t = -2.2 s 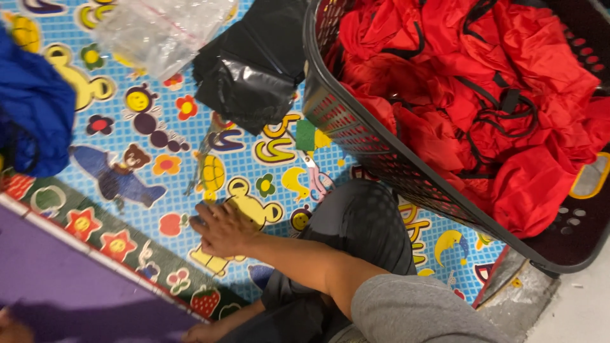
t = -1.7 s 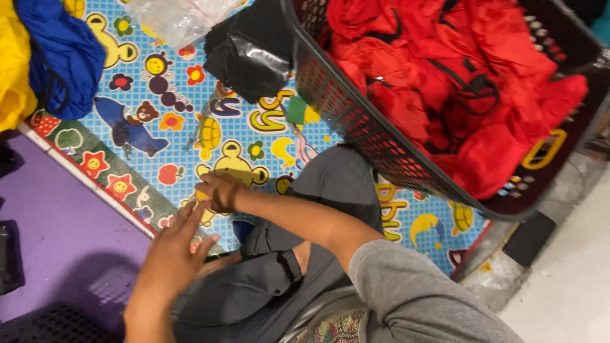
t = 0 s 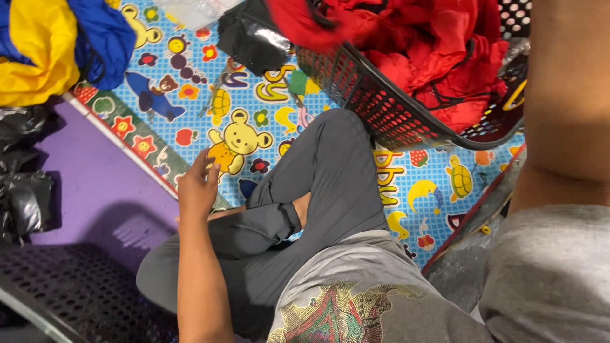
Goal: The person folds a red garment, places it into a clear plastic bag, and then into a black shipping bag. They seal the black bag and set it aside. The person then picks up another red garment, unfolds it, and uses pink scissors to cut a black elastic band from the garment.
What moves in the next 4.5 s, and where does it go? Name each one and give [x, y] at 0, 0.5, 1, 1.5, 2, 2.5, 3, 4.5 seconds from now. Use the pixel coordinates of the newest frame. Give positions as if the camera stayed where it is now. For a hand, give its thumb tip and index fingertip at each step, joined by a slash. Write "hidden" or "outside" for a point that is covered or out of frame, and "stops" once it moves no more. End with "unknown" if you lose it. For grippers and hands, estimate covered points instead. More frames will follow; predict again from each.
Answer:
red garment with black elastic trim: hidden [71, 111] [175, 108] [225, 135] [191, 135] [188, 136] [177, 124] [182, 130]
left hand: [217, 166]/[207, 150] [133, 141]/[26, 189] [71, 191]/[61, 181] [162, 195]/[154, 186] [101, 188]/[96, 182] [148, 203]/[146, 195] [98, 201]/[90, 191] [148, 194]/[132, 188]

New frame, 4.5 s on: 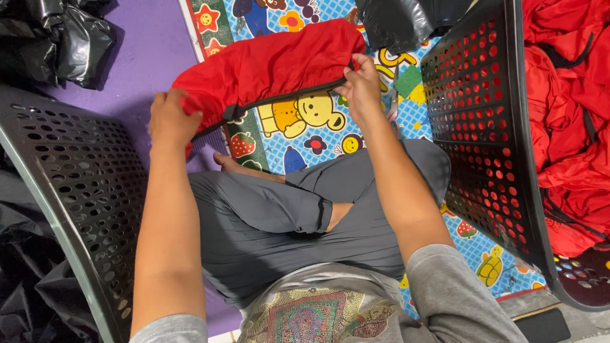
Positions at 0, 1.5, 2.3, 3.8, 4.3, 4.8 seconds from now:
red garment with black elastic trim: [267, 69] [243, 76] [271, 91] [279, 81] [267, 63] [279, 59]
left hand: [199, 114]/[187, 97] [308, 85]/[303, 61] [269, 59]/[269, 69] [268, 59]/[265, 62] [280, 73]/[275, 86] [227, 57]/[236, 79]
right hand: [344, 68]/[349, 56] [324, 67]/[329, 61] [334, 68]/[327, 78] [330, 68]/[322, 64] [321, 73]/[325, 77] [358, 70]/[355, 81]

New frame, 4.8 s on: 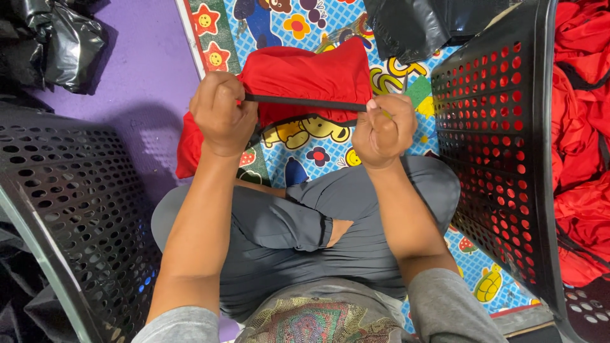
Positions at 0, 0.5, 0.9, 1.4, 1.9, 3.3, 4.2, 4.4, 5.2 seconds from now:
red garment with black elastic trim: [286, 84] [284, 82] [279, 110] [287, 123] [286, 123] [294, 86] [306, 116] [306, 116] [296, 81]
left hand: [229, 78]/[238, 102] [251, 79]/[253, 83] [291, 93]/[293, 89] [272, 101]/[274, 116] [266, 106]/[276, 112] [280, 91]/[275, 91] [265, 93]/[271, 91] [268, 90]/[272, 87] [195, 100]/[204, 90]
right hand: [372, 100]/[369, 111] [380, 83]/[381, 90] [324, 102]/[339, 75] [361, 89]/[352, 95] [360, 87]/[352, 94] [368, 90]/[365, 92] [389, 74]/[387, 85] [362, 84]/[363, 85] [399, 93]/[396, 109]

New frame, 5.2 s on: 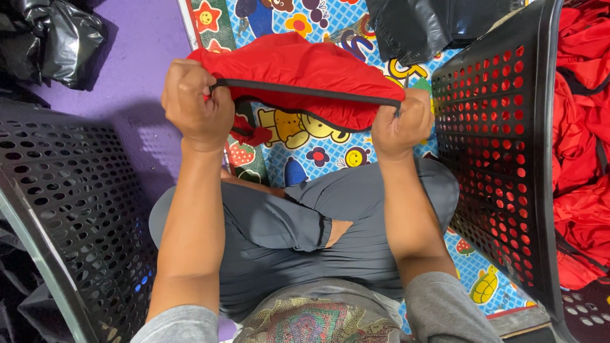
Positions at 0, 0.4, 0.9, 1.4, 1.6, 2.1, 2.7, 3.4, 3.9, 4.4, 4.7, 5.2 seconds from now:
red garment with black elastic trim: [300, 78] [299, 84] [313, 123] [301, 137] [304, 126] [318, 106] [320, 107] [318, 124] [312, 124] [308, 123] stops
left hand: [198, 95]/[207, 85] [261, 77]/[255, 78] [267, 94]/[272, 107] [300, 112]/[308, 114] [281, 113]/[299, 95] [253, 93]/[277, 56] [281, 103]/[295, 61] [282, 92]/[304, 92] [282, 96]/[296, 95] [268, 88]/[288, 95] [274, 85]/[283, 92] [274, 104]/[280, 94]
right hand: [402, 92]/[400, 108] [369, 84]/[378, 82] [386, 78]/[386, 89] [307, 118]/[308, 104] [325, 104]/[328, 99] [365, 89]/[363, 85] [368, 91]/[370, 87] [376, 80]/[366, 91] [362, 86]/[356, 93] [352, 91]/[349, 98] [338, 93]/[333, 96] [332, 84]/[325, 82]

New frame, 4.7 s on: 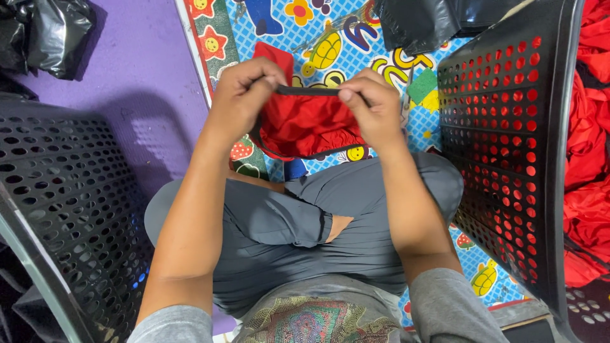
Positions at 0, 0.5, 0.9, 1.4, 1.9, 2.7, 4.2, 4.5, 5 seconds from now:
red garment with black elastic trim: [305, 119] [305, 120] [277, 112] [241, 112] [226, 144] [239, 138] [252, 132] [253, 132] [275, 148]
pink-handled scissors: [404, 126] [404, 126] [392, 137] [369, 97] [370, 97] [329, 93] [347, 91] [320, 96] [346, 70]
left hand: [273, 81]/[283, 89] [273, 101]/[280, 91] [243, 86]/[246, 66] [207, 79]/[214, 59] [193, 78]/[211, 65] [226, 81]/[225, 75] [250, 81]/[253, 70] [252, 84]/[254, 73] [293, 125]/[308, 79]
right hand: [341, 89]/[336, 92] [335, 79]/[327, 76] [397, 98]/[409, 98] [369, 122]/[387, 101] [369, 130]/[381, 119] [332, 124]/[337, 109] [330, 120]/[347, 98] [335, 132]/[339, 106] [305, 115]/[332, 90]

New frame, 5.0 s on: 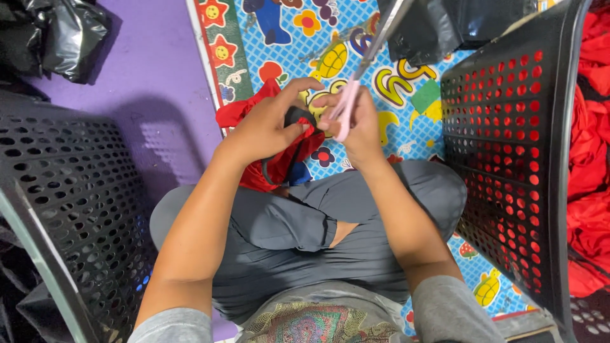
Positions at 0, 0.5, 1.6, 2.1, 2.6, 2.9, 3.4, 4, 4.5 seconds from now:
red garment with black elastic trim: [284, 152] [290, 149] [298, 145] [302, 146] [300, 145] [301, 141] [320, 104] [311, 74] [332, 83]
pink-handled scissors: [356, 78] [379, 70] [389, 71] [377, 73] [359, 78] [365, 79] [369, 88] [356, 86] [363, 78]
left hand: [302, 130]/[319, 87] [311, 115]/[311, 106] [312, 121]/[314, 118] [308, 122]/[317, 116] [310, 120]/[316, 113] [313, 115]/[319, 110] [311, 97]/[293, 101] [305, 93]/[314, 84] [315, 100]/[316, 101]
right hand: [314, 121]/[340, 98] [342, 97]/[366, 84] [347, 96]/[370, 85] [337, 100]/[361, 90] [326, 107]/[350, 94] [328, 113]/[349, 96] [346, 95]/[366, 95] [320, 109]/[343, 101] [335, 101]/[355, 97]

